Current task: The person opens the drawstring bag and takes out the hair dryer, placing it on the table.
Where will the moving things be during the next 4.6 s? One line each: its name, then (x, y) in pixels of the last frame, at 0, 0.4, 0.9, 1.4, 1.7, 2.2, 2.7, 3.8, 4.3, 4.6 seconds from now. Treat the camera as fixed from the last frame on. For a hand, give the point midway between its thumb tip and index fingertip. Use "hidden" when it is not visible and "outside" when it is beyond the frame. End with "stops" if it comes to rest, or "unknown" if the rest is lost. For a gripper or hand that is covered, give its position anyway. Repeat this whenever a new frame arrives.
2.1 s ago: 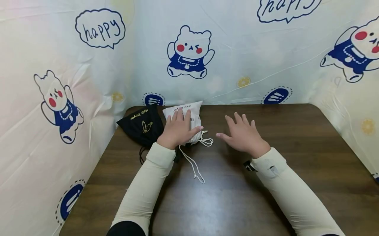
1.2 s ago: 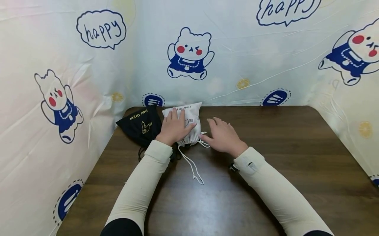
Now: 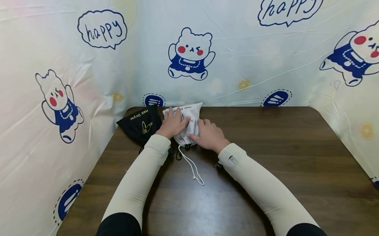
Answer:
white drawstring bag: (186, 124) (186, 124) (185, 124) (186, 125) (188, 126) (191, 129) (194, 131) (201, 137) (205, 139) (207, 139)
right hand: (188, 127) (185, 125) (183, 130) (185, 130) (187, 132) (191, 135) (193, 137) (203, 144) (206, 145) (207, 146)

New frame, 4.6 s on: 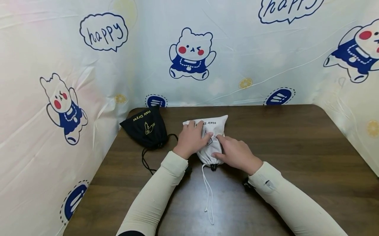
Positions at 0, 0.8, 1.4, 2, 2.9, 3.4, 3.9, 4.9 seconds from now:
white drawstring bag: (208, 139) (211, 141) (211, 141) (212, 141) (216, 147) stops
left hand: (201, 128) (204, 130) (204, 130) (204, 130) (209, 135) (209, 135) (206, 155) (206, 170)
right hand: (209, 146) (211, 149) (212, 149) (213, 150) (217, 156) (217, 156) (224, 159) (225, 171)

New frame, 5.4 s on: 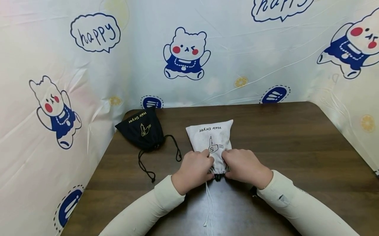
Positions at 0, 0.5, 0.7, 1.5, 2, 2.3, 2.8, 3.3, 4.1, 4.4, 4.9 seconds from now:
white drawstring bag: (212, 146) (212, 145) (212, 143) (211, 137) stops
left hand: (205, 171) (205, 169) (205, 168) (204, 158) (202, 157) (201, 157) (200, 156) (199, 156) (197, 155) stops
right hand: (223, 170) (224, 169) (223, 168) (223, 156) (221, 154) (221, 153) (221, 153) (223, 153) (225, 152) stops

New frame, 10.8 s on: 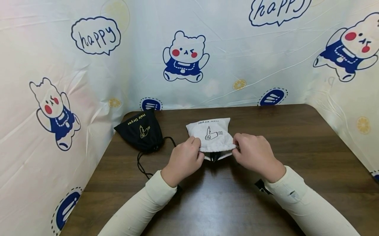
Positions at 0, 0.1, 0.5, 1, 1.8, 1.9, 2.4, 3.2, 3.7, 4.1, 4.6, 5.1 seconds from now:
left hand: (191, 152) (191, 152) (191, 152) (190, 153) (190, 152) (190, 152) (189, 154) (190, 158) (191, 161) stops
right hand: (233, 147) (232, 147) (233, 147) (234, 148) (233, 147) (233, 148) (233, 148) (232, 152) (232, 155) (232, 159) stops

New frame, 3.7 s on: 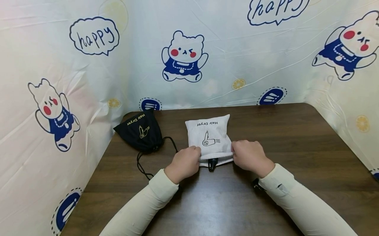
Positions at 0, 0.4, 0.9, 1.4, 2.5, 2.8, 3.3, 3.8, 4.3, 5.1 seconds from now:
left hand: (191, 161) (190, 164) (191, 163) (190, 163) (200, 139) (197, 124) (195, 118) (194, 120) (193, 123) (193, 124)
right hand: (231, 154) (232, 158) (233, 159) (234, 159) (237, 147) (231, 164) (226, 176) (224, 171) (226, 170) (228, 169)

